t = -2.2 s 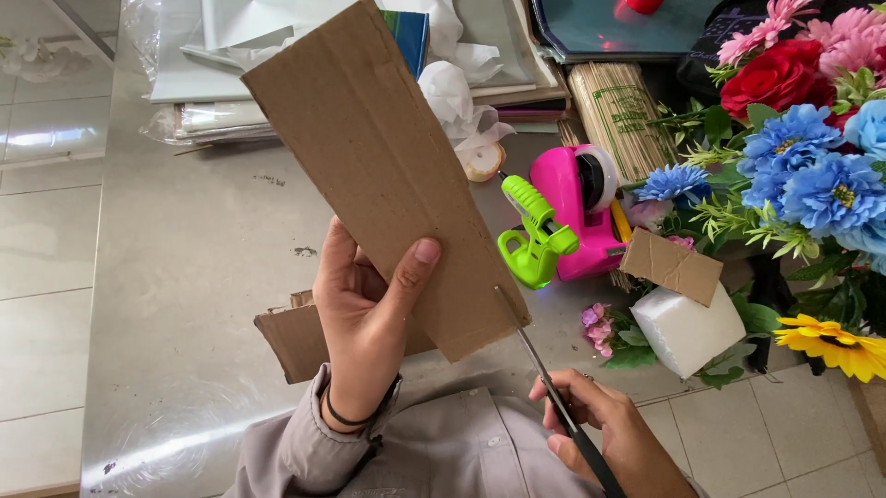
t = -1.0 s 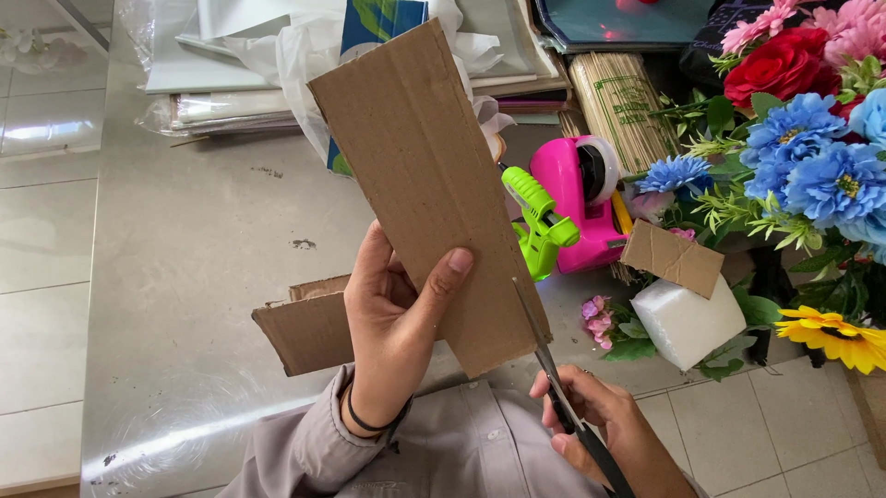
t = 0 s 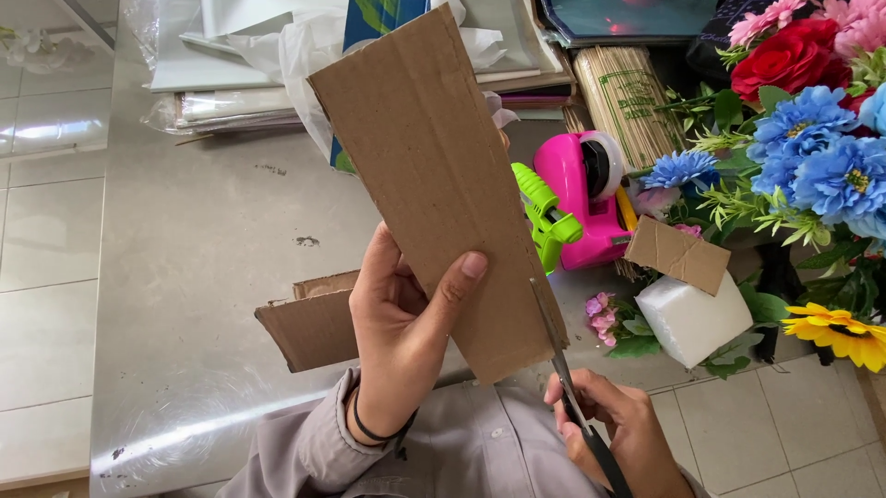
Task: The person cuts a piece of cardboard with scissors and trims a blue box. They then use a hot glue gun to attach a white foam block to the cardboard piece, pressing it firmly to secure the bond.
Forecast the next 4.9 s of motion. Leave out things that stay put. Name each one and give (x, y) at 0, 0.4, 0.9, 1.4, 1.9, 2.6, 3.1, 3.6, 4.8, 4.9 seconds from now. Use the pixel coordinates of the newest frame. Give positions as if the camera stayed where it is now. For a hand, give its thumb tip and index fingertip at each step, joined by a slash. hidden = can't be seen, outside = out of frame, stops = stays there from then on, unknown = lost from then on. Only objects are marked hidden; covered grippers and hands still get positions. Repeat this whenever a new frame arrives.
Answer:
long cardboard piece with blue printed back: (440, 196) (441, 202) (461, 229) (476, 239) (508, 266) (494, 298) (509, 306) (506, 309) (521, 308) (523, 311)
black-handled scissors: (568, 387) (569, 394) (566, 404) (569, 406) (579, 411) (567, 402) (568, 401) (574, 396) stops
left hand: (474, 264)/(445, 220) (474, 266)/(446, 229) (496, 302)/(468, 277) (524, 320)/(489, 297) (544, 339)/(512, 311) (516, 305)/(474, 315) (527, 313)/(487, 326) (524, 314)/(489, 310) (504, 251)/(472, 287) (502, 248)/(468, 292)
right hand: (566, 423)/(551, 406) (551, 412)/(554, 404) (533, 430)/(555, 412) (547, 445)/(555, 403) (533, 423)/(549, 384) (550, 466)/(536, 387) (533, 453)/(538, 384) (577, 479)/(526, 364) (557, 440)/(537, 374) (560, 440)/(527, 358)

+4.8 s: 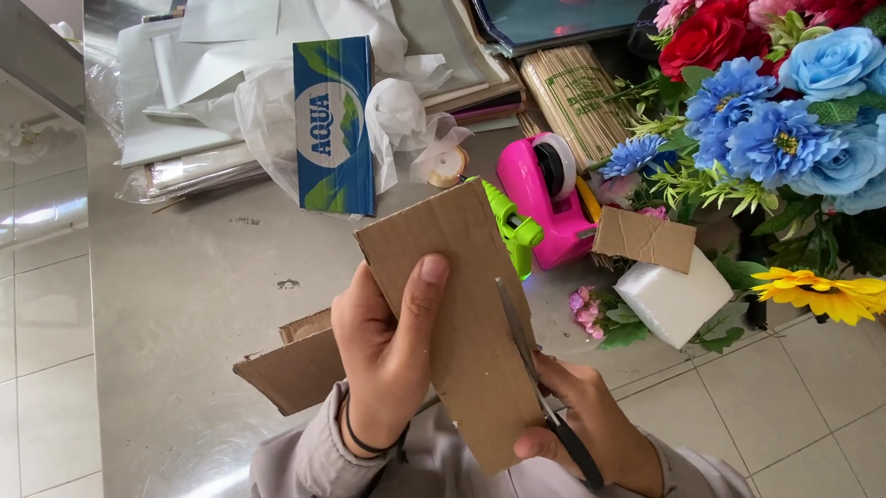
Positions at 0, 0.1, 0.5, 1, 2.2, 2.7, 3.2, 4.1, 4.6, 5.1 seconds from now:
long cardboard piece with blue printed back: (460, 325) (461, 327) (462, 331) (429, 303) (428, 316) (446, 320) (456, 326) (460, 332) (452, 348) (454, 354)
left hand: (431, 274)/(413, 312) (430, 271)/(409, 317) (430, 278)/(413, 323) (388, 254)/(392, 236) (392, 278)/(394, 269) (404, 286)/(410, 294) (419, 292)/(424, 292) (425, 294)/(429, 287) (410, 256)/(389, 318) (415, 261)/(400, 320)
right hand: (525, 446)/(511, 381) (526, 446)/(498, 367) (519, 445)/(507, 393) (533, 445)/(491, 367) (506, 446)/(502, 367) (508, 446)/(503, 366) (512, 442)/(511, 391) (515, 443)/(503, 379) (513, 454)/(515, 397) (510, 450)/(495, 394)

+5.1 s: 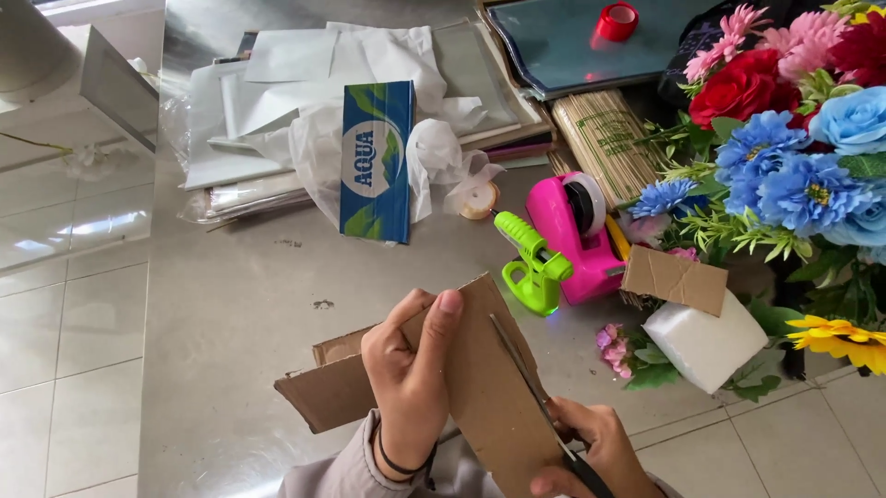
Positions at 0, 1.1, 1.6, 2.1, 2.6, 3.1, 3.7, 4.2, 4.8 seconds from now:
long cardboard piece with blue printed back: (485, 387) (502, 384) (504, 382) (508, 354) (509, 345) (528, 353) (525, 369) (518, 364) (499, 350)
black-handled scissors: (554, 426) (557, 411) (558, 415) (557, 399) (549, 389) (557, 400) (570, 419) (557, 412) (548, 385)
left hand: (452, 297)/(435, 352) (482, 287)/(450, 338) (482, 284)/(455, 334) (482, 274)/(471, 317) (488, 279)/(491, 291) (522, 287)/(509, 315) (518, 298)/(506, 327) (505, 298)/(500, 326) (487, 287)/(479, 319)
right hand: (535, 490)/(519, 432) (533, 460)/(527, 415) (529, 453)/(530, 424) (532, 417)/(530, 400) (538, 393)/(527, 382) (537, 393)/(525, 366) (542, 436)/(520, 380) (526, 410)/(524, 401) (521, 407)/(510, 385)

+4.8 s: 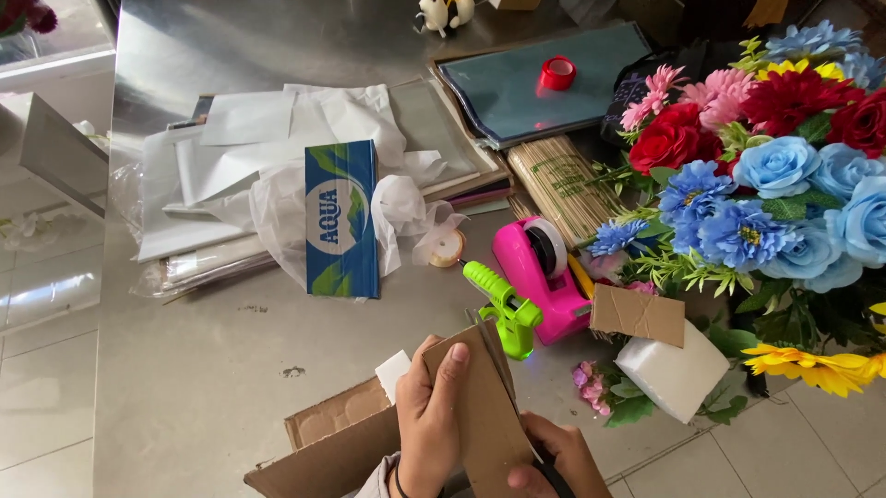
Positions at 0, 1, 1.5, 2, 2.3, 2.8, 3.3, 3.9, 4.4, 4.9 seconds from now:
long cardboard piece with blue printed back: (479, 415) (469, 414) (473, 433) (342, 340) (312, 314) (345, 302) (345, 300) (358, 307) (363, 308) (369, 315)
black-handled scissors: (530, 443) (514, 426) (527, 426) (554, 453) (570, 468) (545, 482) (532, 489) (523, 484) (529, 483) (530, 480)
thin cardboard offcut strip: hidden hidden hidden (387, 283) (392, 271) (443, 287) (439, 283) (445, 287) (457, 284) (453, 284)
left hand: (461, 351)/(456, 382) (445, 340)/(445, 366) (464, 388)/(464, 370) (472, 451)/(449, 442) (481, 460)/(461, 449) (482, 460)/(473, 464) (474, 453)/(463, 455) (471, 459)/(464, 460) (477, 455)/(469, 458) (472, 450)/(470, 452)
right hand: (506, 473)/(493, 444) (502, 462)/(473, 429) (508, 478)/(508, 426) unknown

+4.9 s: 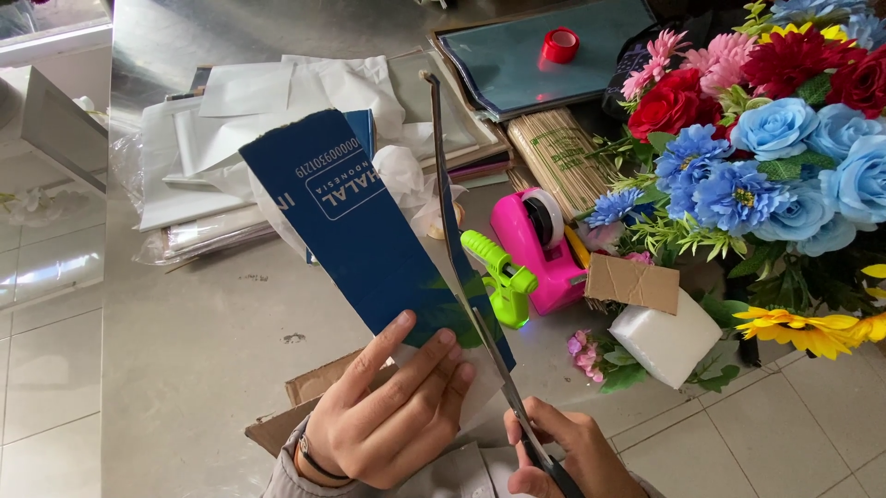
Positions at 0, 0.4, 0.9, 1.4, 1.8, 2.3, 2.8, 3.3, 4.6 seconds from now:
long cardboard piece with blue printed back: (368, 256) (372, 250) (309, 297) (364, 304) (363, 308) (341, 320) (334, 332) (342, 337) (344, 333)
black-handled scissors: (522, 418) (520, 413) (582, 374) (750, 420) (783, 425) (538, 368) (506, 372) (508, 369) (507, 392)
thin cardboard offcut strip: (450, 228) (444, 247) (605, 143) hidden hidden hidden hidden hidden hidden
left hand: (467, 383)/(464, 383) (460, 368)/(459, 369) (274, 305)/(236, 304) (271, 295)/(267, 264) (267, 298)/(262, 267) (254, 353)/(207, 340) (249, 375)/(203, 364) (261, 378)/(209, 367) (263, 367)/(220, 357)
right hand: (511, 473)/(512, 445) (502, 460)/(517, 443) (565, 405)/(556, 408) (802, 432)/(795, 389) (834, 460)/(839, 398) (529, 405)/(511, 385) (485, 406)/(485, 397) (486, 398)/(489, 394) (497, 417)/(512, 390)

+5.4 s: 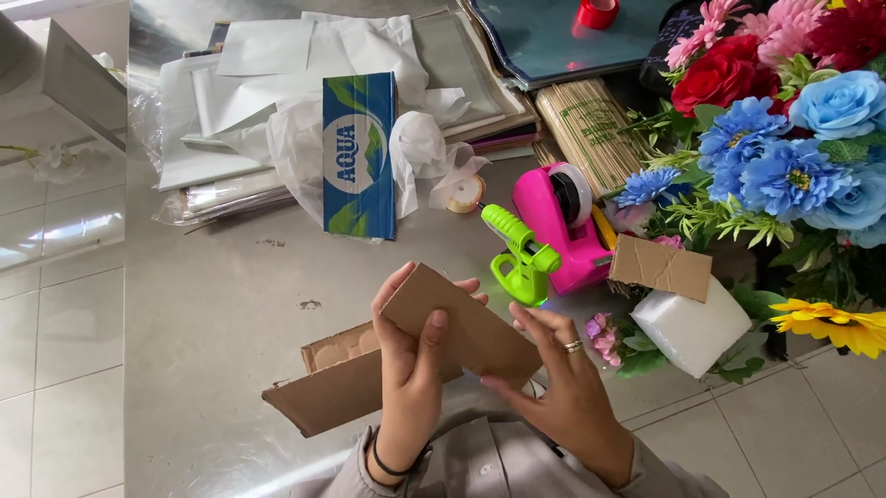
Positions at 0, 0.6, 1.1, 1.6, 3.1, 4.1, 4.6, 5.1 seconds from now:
long cardboard piece with blue printed back: (464, 328) (490, 322) (495, 333) stops
folded brown cardboard sheet: (339, 385) (361, 376) (366, 375) (354, 374) (438, 339) (401, 357) (416, 336) (367, 330)
white rectangular foam block: (415, 323) (415, 323) hidden hidden (450, 345) (465, 333) (429, 339) (481, 331)
left hand: (438, 315)/(417, 272) (438, 349)/(405, 291) (423, 328)/(413, 324) (435, 377)/(435, 332) (455, 392)/(362, 291) (472, 419)/(356, 349) (500, 392)/(389, 343) (415, 373)/(275, 338)
right hand: (487, 382)/(520, 307) (499, 370)/(519, 315) (476, 391)/(471, 354) (466, 373)/(446, 347) (487, 399)/(493, 354) (497, 378)/(502, 339) (475, 416)/(465, 351) (513, 349)/(516, 309)

